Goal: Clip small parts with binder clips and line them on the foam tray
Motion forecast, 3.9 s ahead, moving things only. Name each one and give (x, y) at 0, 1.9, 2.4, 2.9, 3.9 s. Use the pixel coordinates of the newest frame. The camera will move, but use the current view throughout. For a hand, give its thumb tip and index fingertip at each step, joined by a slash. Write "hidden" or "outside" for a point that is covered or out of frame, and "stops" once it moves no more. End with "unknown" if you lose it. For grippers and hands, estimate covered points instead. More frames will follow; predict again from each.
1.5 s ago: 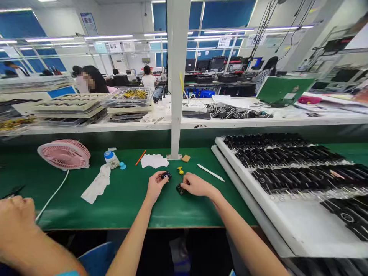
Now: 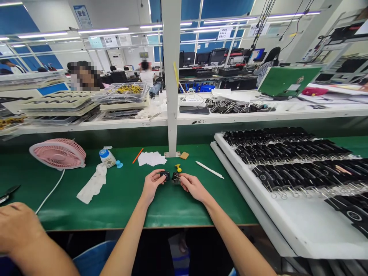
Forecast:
small black square part: (166, 176) (166, 177) (166, 177) (169, 178) (168, 184)
black binder clip: (176, 177) (163, 186) (163, 186) (164, 187) (163, 190)
black binder clip: hidden hidden hidden (223, 227) (176, 186)
left hand: (167, 176)/(165, 171) (166, 176)/(165, 171) (167, 177)/(166, 172) (169, 179)/(167, 174) (172, 185)/(173, 180)

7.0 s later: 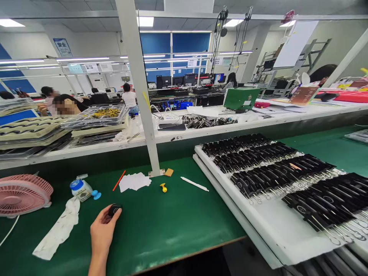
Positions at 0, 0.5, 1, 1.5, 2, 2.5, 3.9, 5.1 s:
small black square part: (115, 210) (154, 209) (150, 211) (158, 211) (158, 207) (158, 203) (151, 215) (148, 218)
black binder clip: hidden (195, 241) (163, 211) (166, 212) (162, 207) (155, 212) (154, 225) (153, 228)
left hand: (121, 207)/(114, 205) (157, 207)/(154, 203) (154, 209)/(152, 206) (157, 210)/(154, 206) (160, 209)/(154, 199) (158, 203)/(154, 201) (159, 212)/(157, 206) (159, 215)/(153, 208)

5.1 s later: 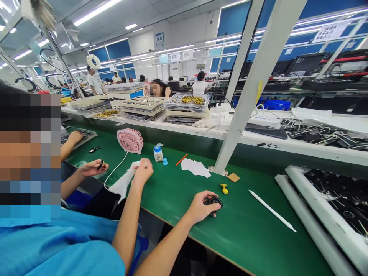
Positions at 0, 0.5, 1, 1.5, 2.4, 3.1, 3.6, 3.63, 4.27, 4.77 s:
small black square part: (213, 202) (215, 201) (215, 201) (217, 200) (216, 202) (247, 246) hidden hidden hidden outside
black binder clip: (213, 212) (212, 211) (212, 210) (213, 211) (210, 208) (237, 229) hidden hidden hidden hidden
black binder clip: hidden hidden hidden (236, 203) (226, 204) (259, 266) outside outside hidden hidden
left hand: (221, 206)/(216, 197) (225, 206)/(220, 198) (225, 206)/(221, 199) (226, 206)/(221, 197) (225, 208)/(222, 198) (221, 194)/(221, 194) (226, 197)/(225, 197) stops

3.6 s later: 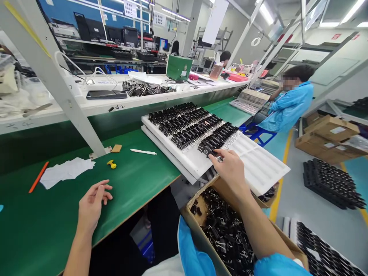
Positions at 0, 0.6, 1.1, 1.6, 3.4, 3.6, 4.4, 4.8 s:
small black square part: (218, 156) (211, 151) (208, 150) (204, 152) stops
black binder clip: (182, 177) (215, 155) (213, 154) (209, 157) stops
small black square part: hidden hidden hidden hidden (48, 210) (95, 192) (93, 194) (100, 196)
black binder clip: hidden hidden hidden hidden hidden (183, 202) (114, 193) (111, 191)
left hand: (103, 184)/(108, 181) (105, 183)/(109, 181) (105, 183)/(109, 181) (107, 183)/(110, 181) (60, 206)/(45, 205) (99, 192)/(95, 189) (93, 195)/(91, 191) (100, 197)/(98, 192)
right hand: (211, 154)/(213, 150) (211, 152)/(212, 149) (209, 152)/(210, 149) (212, 188)/(215, 185) outside/(124, 251) (167, 216)/(167, 208) (116, 188)/(117, 192) (116, 190)/(114, 188)

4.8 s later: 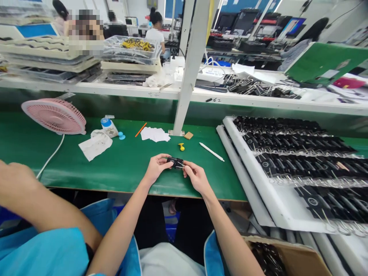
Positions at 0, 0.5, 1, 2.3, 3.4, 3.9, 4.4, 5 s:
small black square part: (172, 162) (168, 159) hidden (170, 160) (172, 165) (172, 166) (263, 185) (315, 209)
black binder clip: (179, 163) (175, 164) hidden (167, 166) (165, 166) (164, 166) (256, 174) (277, 181)
black binder clip: hidden hidden hidden (253, 227) (180, 165) (179, 167) (269, 196) (322, 219)
right hand: (185, 166)/(180, 163) (184, 172)/(185, 161) (272, 244)/(266, 244) (261, 225)/(254, 225) (189, 162)/(187, 155) (185, 165)/(183, 159) (275, 195)/(278, 194) (314, 205)/(319, 205)

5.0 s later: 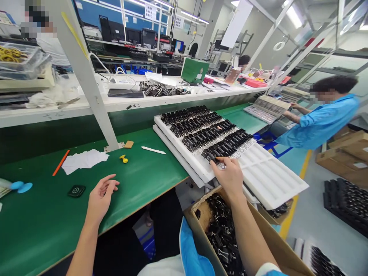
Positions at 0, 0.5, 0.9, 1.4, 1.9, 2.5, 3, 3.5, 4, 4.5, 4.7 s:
small black square part: (217, 162) (209, 158) stops
black binder clip: (197, 155) (205, 153) stops
black binder clip: (221, 166) (213, 163) stops
small black square part: (76, 191) (76, 191) (76, 191) (75, 194) (79, 194) (109, 182) (115, 184) (119, 184) (113, 183) (107, 182) (110, 183)
black binder clip: hidden hidden hidden (205, 219) (188, 218) (127, 177) (125, 179) (125, 182) (121, 186) (115, 190) (115, 191)
left hand: (115, 180)/(116, 176) (118, 178)/(118, 173) (120, 177)/(118, 172) (84, 190)/(80, 188) (87, 191)/(78, 188) (107, 182)/(102, 180) (112, 185)/(108, 182) (119, 185)/(114, 182) unknown
right hand: (213, 161)/(216, 159) (223, 187)/(224, 185) (202, 209)/(201, 205) (207, 218)/(211, 221) (192, 209)/(189, 217) (131, 169)/(134, 179) (130, 173)/(128, 179) (126, 178)/(125, 179) (207, 207)/(204, 213) (212, 210)/(213, 205) (209, 209)/(213, 207)

